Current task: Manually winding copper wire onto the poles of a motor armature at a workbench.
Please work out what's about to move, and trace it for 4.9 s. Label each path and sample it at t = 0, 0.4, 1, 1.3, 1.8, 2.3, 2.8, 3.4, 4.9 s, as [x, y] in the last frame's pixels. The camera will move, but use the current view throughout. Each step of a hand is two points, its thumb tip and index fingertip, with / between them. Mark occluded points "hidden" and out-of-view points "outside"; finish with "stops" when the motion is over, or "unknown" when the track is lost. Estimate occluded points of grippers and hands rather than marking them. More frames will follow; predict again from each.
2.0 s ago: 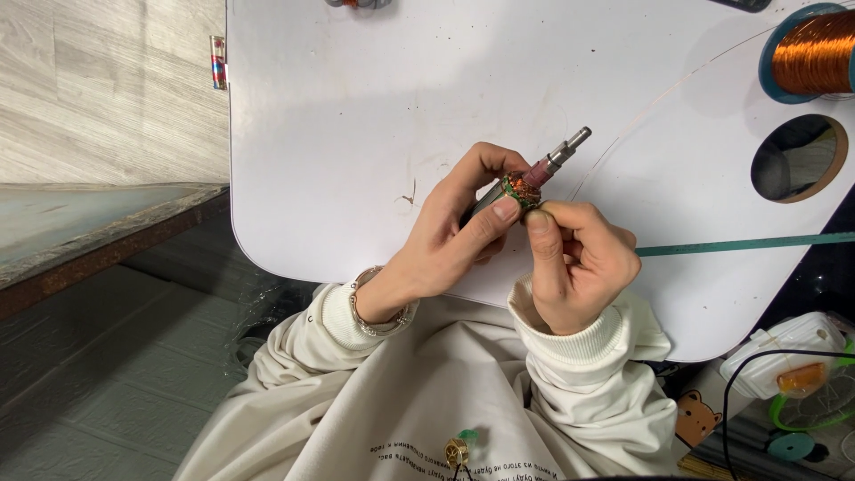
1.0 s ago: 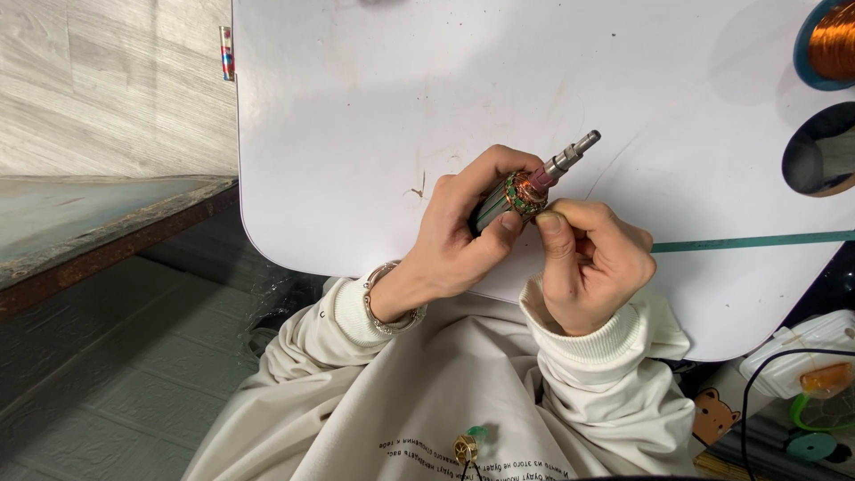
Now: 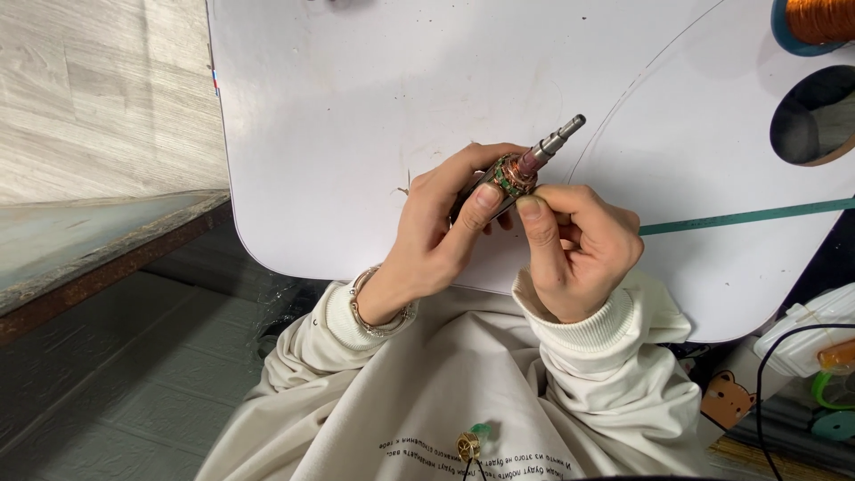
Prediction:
motor armature with steel shaft: [510, 178] [505, 184] [499, 191] [501, 191] [511, 181] [505, 192] stops
thin copper wire strand: [597, 135] [602, 137] [602, 144] [602, 145] [608, 137] [596, 146] [595, 149] [601, 153] [606, 153]
left hand: [496, 184]/[529, 148] [489, 201]/[527, 166] [500, 213]/[528, 188] [502, 213]/[526, 191] [492, 192]/[530, 176] [496, 209]/[528, 185] [491, 213]/[522, 190] [495, 214]/[511, 203] [494, 207]/[517, 176]
right hand: [528, 190]/[526, 211] [528, 197]/[525, 220] [528, 199]/[528, 222] [528, 199]/[527, 222] [531, 192]/[530, 214] [526, 200]/[526, 223] [525, 203]/[527, 226] [526, 206]/[527, 228] [528, 203]/[527, 215]

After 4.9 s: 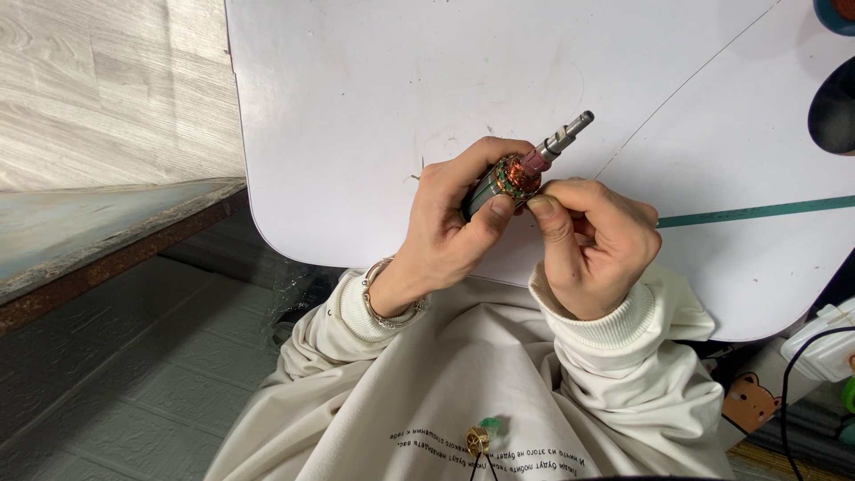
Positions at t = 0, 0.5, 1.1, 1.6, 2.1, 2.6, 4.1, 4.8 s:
motor armature with steel shaft: [514, 178] [517, 166] [516, 156] [515, 164] [522, 156] [506, 166] [517, 167] [514, 167]
thin copper wire strand: [629, 138] [633, 127] [632, 127] [635, 135] [638, 126] [633, 137] [644, 129] [642, 133]
left hand: [509, 192]/[534, 161] [517, 184]/[534, 141] [504, 161]/[536, 133] [480, 153]/[538, 134] [499, 163]/[537, 119] [496, 182]/[525, 149] [509, 191]/[537, 147] [510, 181]/[530, 150]
right hand: [545, 189]/[544, 203] [546, 181]/[543, 194] [544, 174]/[542, 187] [546, 178]/[544, 193] [545, 176]/[545, 191] [531, 176]/[536, 198] [544, 183]/[552, 202] [541, 181]/[545, 201]

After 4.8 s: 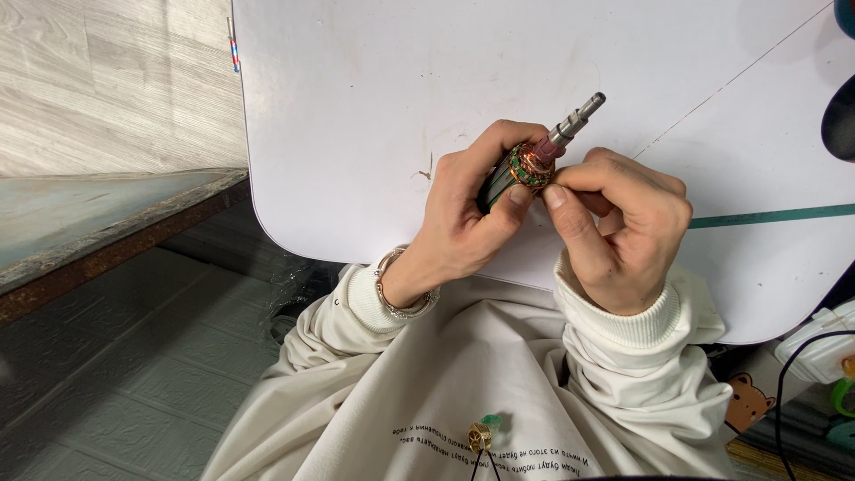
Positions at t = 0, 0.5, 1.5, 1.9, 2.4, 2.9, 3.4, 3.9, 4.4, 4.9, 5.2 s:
motor armature with steel shaft: [529, 167] [530, 168] [526, 166] [526, 166] [523, 157] [518, 150] [507, 147] [499, 147] [488, 147] [472, 153] [458, 152]
thin copper wire strand: [661, 136] [666, 139] [657, 143] [657, 143] [660, 145] [662, 150] [660, 155] [668, 161] [678, 161] [686, 160] [693, 160]
left hand: [525, 182]/[546, 151] [531, 190]/[548, 152] [515, 186]/[541, 145] [521, 185]/[541, 141] [539, 189]/[526, 126] [537, 180]/[514, 118] [524, 176]/[519, 111] [516, 184]/[503, 113] [515, 175]/[487, 110] [506, 177]/[479, 127] [491, 172]/[481, 121]
right hand: [556, 182]/[558, 202] [558, 182]/[556, 200] [556, 198]/[553, 210] [569, 197]/[564, 208] [589, 195]/[582, 203] [593, 209]/[583, 212] [601, 208]/[591, 211] [625, 214]/[619, 215] [650, 217]/[641, 217] [672, 211]/[664, 205] [688, 207]/[682, 195]

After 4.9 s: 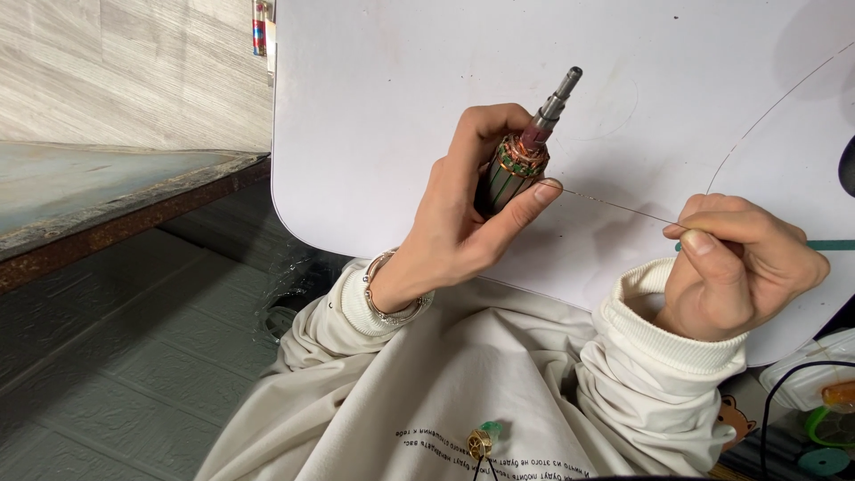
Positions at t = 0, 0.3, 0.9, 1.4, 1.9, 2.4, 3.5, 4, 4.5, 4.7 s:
motor armature with steel shaft: [518, 159] [503, 157] [518, 173] [526, 197] [530, 183] [548, 185] [545, 191] [556, 163] [587, 115] [624, 82]
thin copper wire strand: [711, 184] [716, 185] [717, 181] [716, 171] [721, 167] [721, 167] [723, 170] [733, 165] [775, 122] [797, 96]
left hand: [550, 185]/[528, 134] [535, 180]/[529, 129] [517, 200]/[532, 154] [520, 220]/[546, 184] [518, 206]/[565, 165] [523, 199]/[577, 148] [534, 208]/[578, 178] [548, 180]/[571, 153] [569, 133]/[632, 74] [607, 107]/[681, 48]
right hand: [693, 233]/[684, 227] [707, 230]/[701, 219] [714, 222]/[707, 208] [684, 209]/[676, 203] [672, 202]/[662, 199] [672, 201]/[663, 198] [682, 204]/[672, 200] [687, 199]/[675, 195] [730, 158]/[711, 170] [754, 133]/[728, 147]

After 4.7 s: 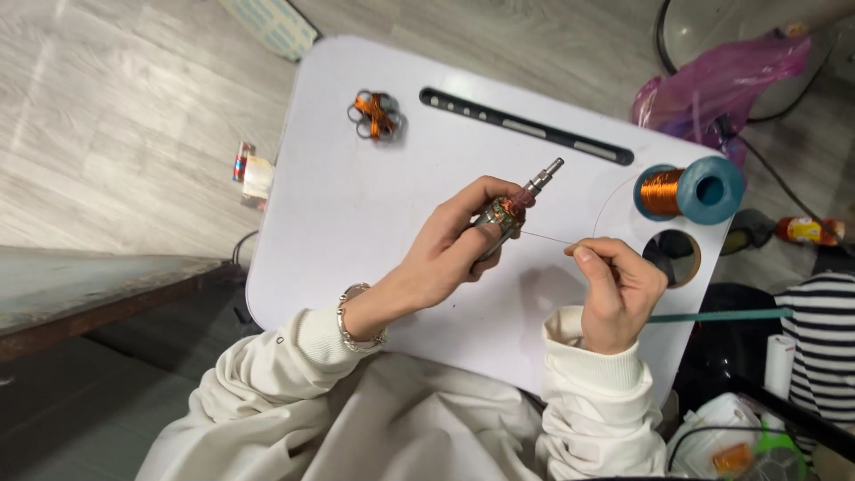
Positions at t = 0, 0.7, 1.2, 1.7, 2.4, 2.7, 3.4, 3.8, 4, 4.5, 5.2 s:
motor armature with steel shaft: [502, 216] [500, 193] [499, 200] [505, 207] [507, 209] [506, 209] [508, 205] [508, 205] [505, 209] [505, 211] [504, 218]
thin copper wire strand: [594, 227] [592, 210] [591, 211] [592, 214] [593, 215] [593, 215] [591, 216] [592, 218] [586, 218] stops
left hand: [495, 229]/[527, 202] [492, 193]/[521, 183] [492, 208]/[518, 195] [494, 211]/[520, 202] [492, 211]/[519, 203] [496, 210]/[520, 201] [508, 218]/[526, 193] [503, 212]/[530, 185] [502, 216]/[528, 199] [501, 217]/[526, 203] [497, 232]/[525, 216]
right hand: [579, 246]/[570, 254] [586, 227]/[578, 231] [585, 229]/[576, 234] [587, 232]/[579, 236] [592, 232]/[583, 235] [593, 233]/[583, 235] [589, 235]/[580, 239] [589, 237]/[581, 241] [585, 240]/[577, 240] stops

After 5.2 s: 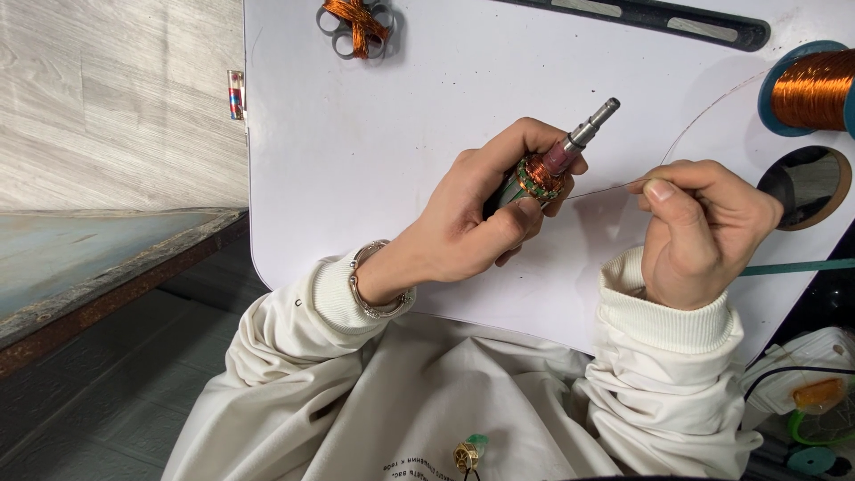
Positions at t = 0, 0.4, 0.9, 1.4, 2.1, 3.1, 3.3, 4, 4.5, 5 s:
motor armature with steel shaft: [537, 180] [537, 179] [536, 173] [556, 190] [552, 183] [554, 179] [573, 170] [554, 176] stops
left hand: [525, 204]/[570, 175] [520, 204]/[565, 180] [551, 184]/[570, 165] [561, 204]/[579, 175] [541, 196]/[590, 141] [560, 191]/[592, 145] [565, 184]/[597, 120] [554, 184]/[585, 150] [554, 192]/[591, 136] [545, 190]/[586, 145]
right hand: [655, 189]/[646, 184] [650, 189]/[639, 184] [624, 195]/[625, 163] [588, 204]/[592, 230] [576, 194]/[573, 221] [578, 190]/[580, 213] [587, 183]/[587, 209] [573, 188]/[577, 210] [578, 188]/[580, 210] [570, 194]/[575, 212]

